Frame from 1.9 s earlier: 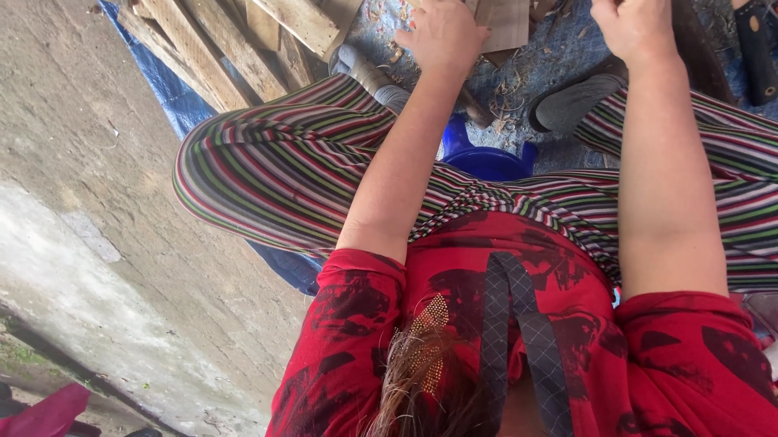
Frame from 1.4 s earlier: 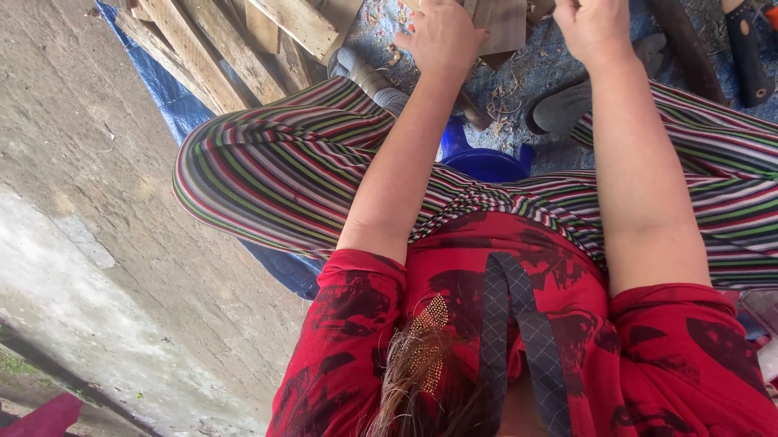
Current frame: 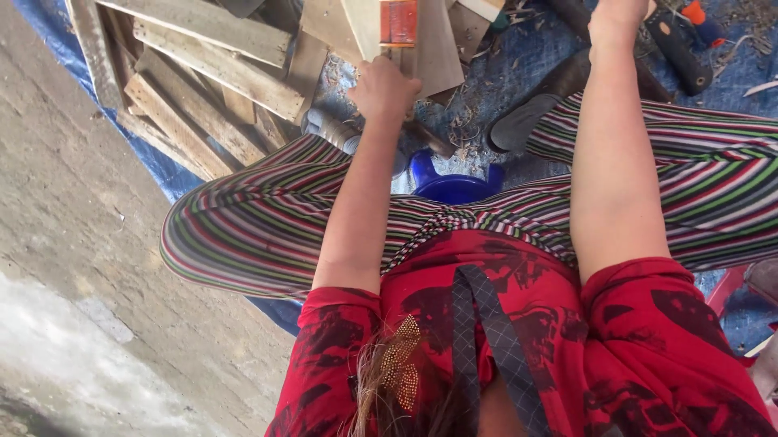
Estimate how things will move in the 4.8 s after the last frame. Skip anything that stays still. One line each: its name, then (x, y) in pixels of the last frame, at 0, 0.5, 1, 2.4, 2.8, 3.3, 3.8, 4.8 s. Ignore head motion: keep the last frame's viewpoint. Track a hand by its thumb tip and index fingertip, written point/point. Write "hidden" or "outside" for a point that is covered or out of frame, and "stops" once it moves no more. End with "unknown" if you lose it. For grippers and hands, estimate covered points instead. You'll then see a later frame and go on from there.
thin white and reddish strip: hidden hidden hidden hidden hidden (429, 30) (432, 40) (425, 58)

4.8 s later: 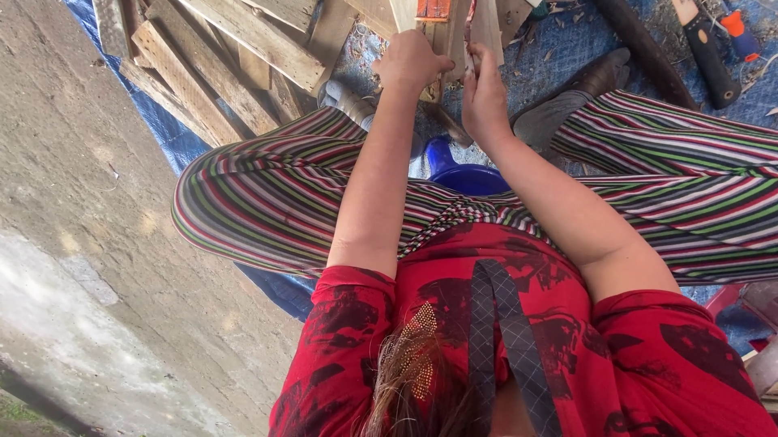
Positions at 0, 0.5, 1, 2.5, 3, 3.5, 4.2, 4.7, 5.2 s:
wooden slat assembly with orange top: (435, 23) (435, 22) (434, 23) (438, 14) (439, 5) (437, 19) stops
thin white and reddish strip: (469, 34) (471, 13) (463, 40) (590, 7) hidden hidden (478, 52) (482, 34) (509, 6)
left hand: (449, 66)/(426, 58) (448, 65)/(426, 57) (446, 67)/(427, 59) (448, 69)/(428, 59) (447, 67)/(429, 58) (445, 71)/(425, 61) (438, 67)/(423, 63) (438, 67)/(424, 61) (439, 60)/(410, 41)
right hand: (472, 75)/(471, 44) (473, 31)/outside (464, 87)/(465, 58) (578, 15)/outside unknown

